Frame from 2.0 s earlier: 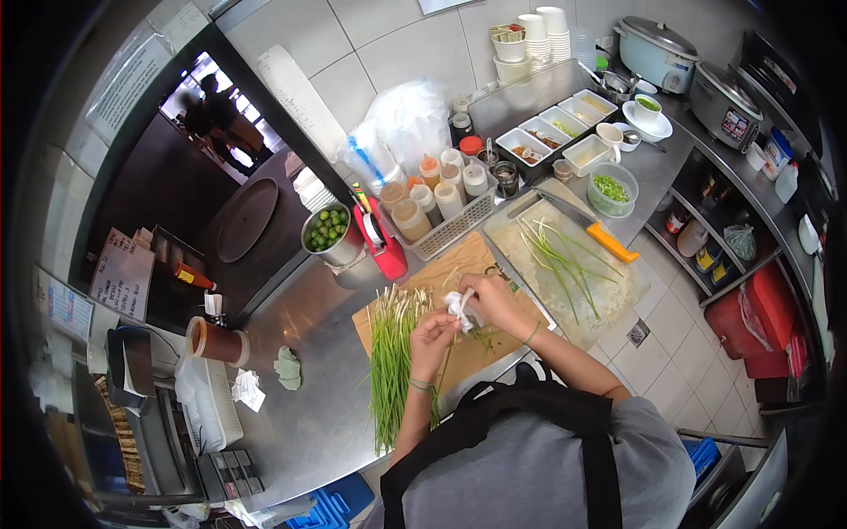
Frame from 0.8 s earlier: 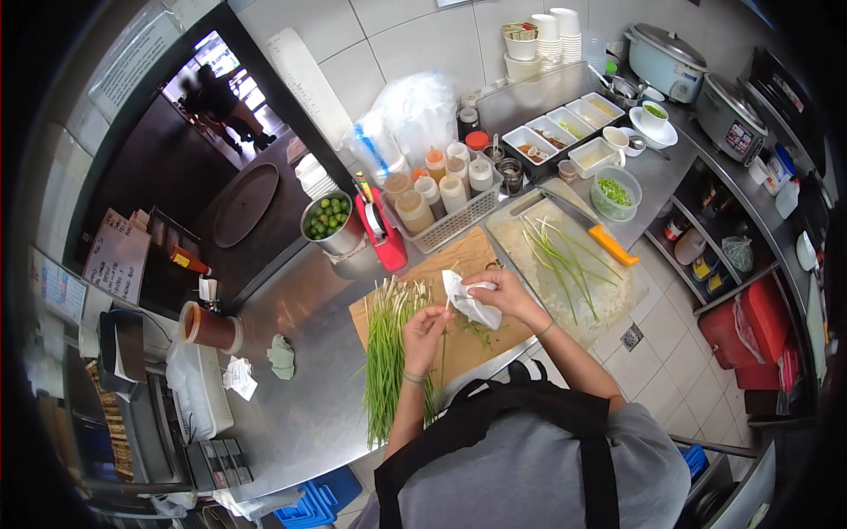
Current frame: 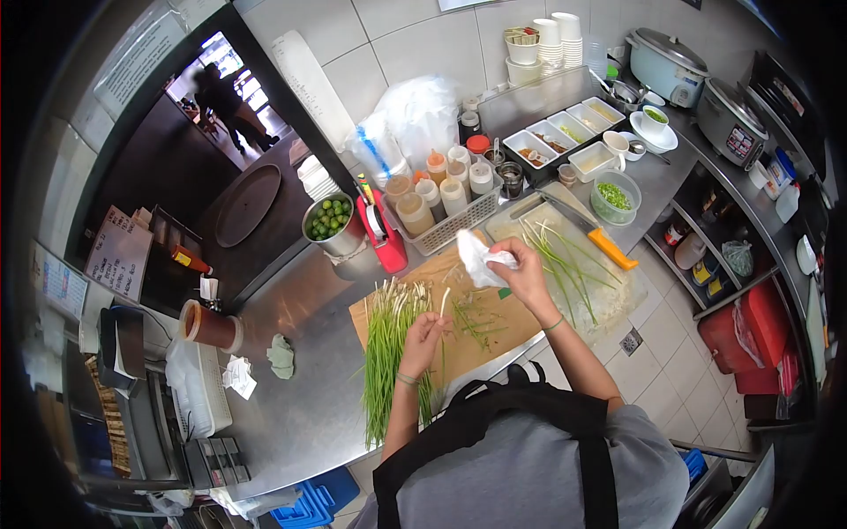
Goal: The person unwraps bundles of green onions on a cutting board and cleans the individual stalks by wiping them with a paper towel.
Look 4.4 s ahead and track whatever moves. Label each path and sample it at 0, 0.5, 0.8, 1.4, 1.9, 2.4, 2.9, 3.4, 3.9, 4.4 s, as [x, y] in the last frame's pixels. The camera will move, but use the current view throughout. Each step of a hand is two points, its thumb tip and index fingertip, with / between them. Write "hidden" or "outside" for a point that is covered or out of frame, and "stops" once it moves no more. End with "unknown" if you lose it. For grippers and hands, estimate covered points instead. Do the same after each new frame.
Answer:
white paper towel: [482, 261] [457, 290] [461, 302] [465, 300] [447, 301] [450, 298] [453, 329] [474, 314] [482, 305] hidden
green onion stalk: [442, 331] [443, 317] [438, 317] [440, 322] [434, 328] [400, 309] [380, 291] [331, 305] [312, 318] [540, 266]
left hand: [441, 322]/[443, 322] [431, 301]/[435, 301] [439, 305]/[440, 305] [444, 314]/[443, 313] [438, 321]/[432, 317] [402, 297]/[407, 296] [355, 279]/[361, 274] [295, 295]/[298, 291] [269, 314]/[271, 307] [508, 222]/[516, 223]
right hand: [491, 264]/[490, 253] [460, 300]/[462, 288] [464, 287]/[458, 283] [463, 281]/[458, 282] [457, 304]/[452, 296] [445, 289]/[442, 294] [438, 335]/[442, 328] [459, 317]/[463, 311] [468, 301]/[475, 304] [470, 309]/[478, 302]

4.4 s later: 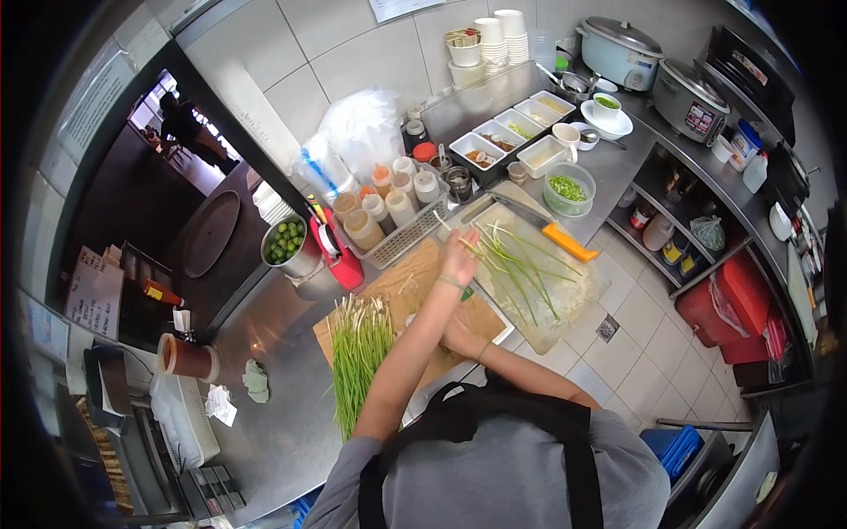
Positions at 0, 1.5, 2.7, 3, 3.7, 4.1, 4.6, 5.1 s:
white paper towel: hidden [407, 305] [382, 318] [397, 290] [393, 313] [388, 327] [392, 333] [414, 317]
green onion stalk: hidden [333, 366] [367, 346] [371, 345] [371, 347] [373, 346] [371, 348] [358, 349]
left hand: [455, 228]/[465, 228] [325, 354]/[324, 354] [377, 331]/[376, 332] [377, 341]/[373, 341] [382, 345]/[379, 341] [384, 340]/[381, 338] [383, 342]/[379, 339] [364, 346]/[362, 343]
right hand: [424, 318]/[432, 311] [409, 306]/[416, 308] [394, 323]/[393, 316] [413, 297]/[410, 292] [398, 328]/[401, 317] [397, 334]/[397, 329] [398, 339]/[398, 334] [419, 318]/[417, 314]

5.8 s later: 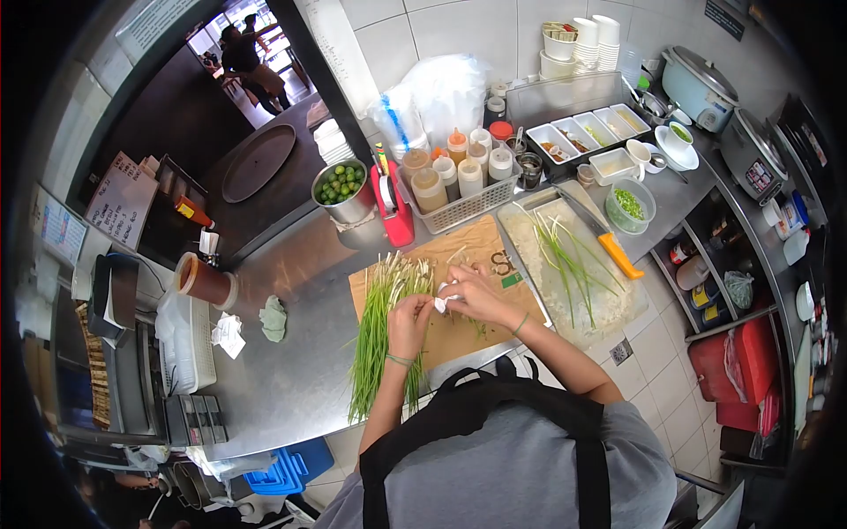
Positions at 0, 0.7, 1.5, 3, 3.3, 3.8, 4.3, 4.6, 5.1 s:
white paper towel: [443, 300] [467, 288] [482, 286] hidden hidden [490, 263] [465, 278] stops
green onion stalk: [416, 308] [404, 312] [383, 304] [504, 252] [560, 256] hidden hidden hidden hidden
left hand: [432, 302]/[428, 300] [414, 312]/[410, 310] [396, 303]/[395, 301] [509, 254]/[509, 250] [547, 254]/[555, 242] [400, 311]/[395, 308] [380, 325]/[377, 324] [365, 319]/[362, 322] [383, 312]/[376, 316]
right hand: [448, 307]/[445, 302] [475, 295]/[472, 290] [483, 296]/[482, 294] [480, 308]/[478, 299] [474, 310]/[473, 300] [491, 277]/[497, 270] [468, 291]/[472, 283] stops

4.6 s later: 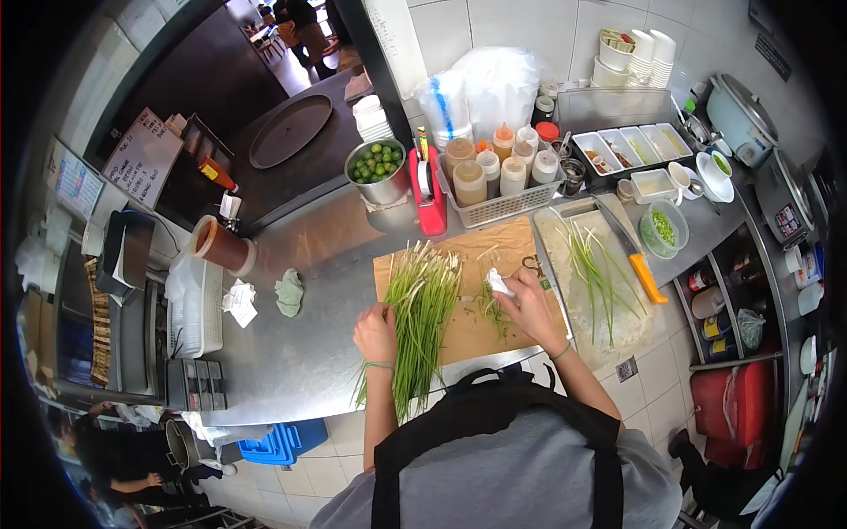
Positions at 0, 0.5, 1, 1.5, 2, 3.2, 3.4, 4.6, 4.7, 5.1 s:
white paper towel: [498, 282] [498, 282] [501, 282] [488, 271] [496, 277] [494, 275] [503, 280] [520, 269] [512, 277] [499, 291]
green onion stalk: hidden [392, 311] [376, 303] [457, 297] [459, 312] [457, 312] [465, 315] [460, 321] [460, 318] [470, 316]
left hand: [389, 309]/[385, 311] [408, 304]/[400, 307] [378, 295]/[375, 294] [459, 292]/[459, 287] [462, 308]/[461, 305] [455, 298]/[460, 293] [465, 296]/[470, 293] [462, 311]/[465, 313] [462, 308]/[465, 309] [477, 306]/[480, 307]
right hand: [499, 296]/[504, 288] [499, 297]/[504, 287] [501, 297]/[505, 285] [481, 277]/[476, 276] [485, 277]/[488, 279] [497, 288]/[503, 273] [498, 283]/[502, 270] [524, 257]/[522, 259] [519, 264]/[517, 265] [501, 276]/[497, 274]

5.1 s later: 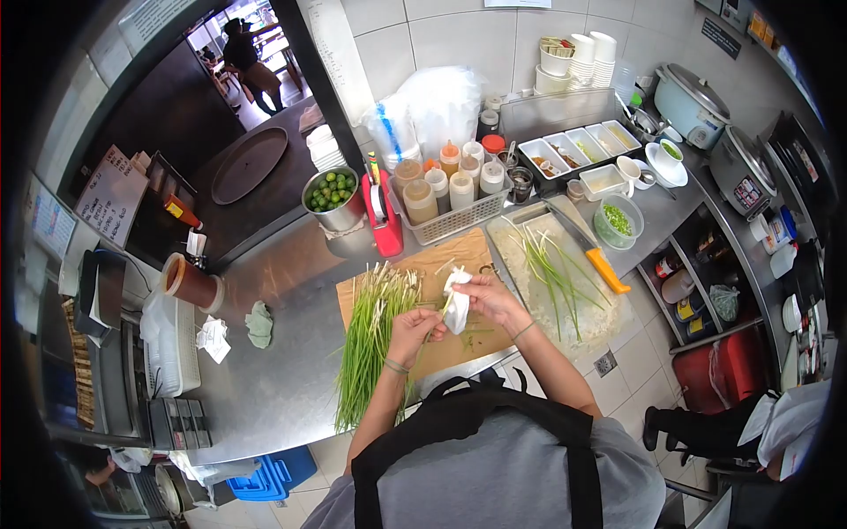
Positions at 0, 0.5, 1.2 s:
white paper towel: [457, 300] [459, 288] [474, 280]
green onion stalk: [431, 327] [422, 316] [415, 319]
left hand: [437, 316]/[440, 318] [425, 313]/[425, 315] [416, 322]/[416, 322]

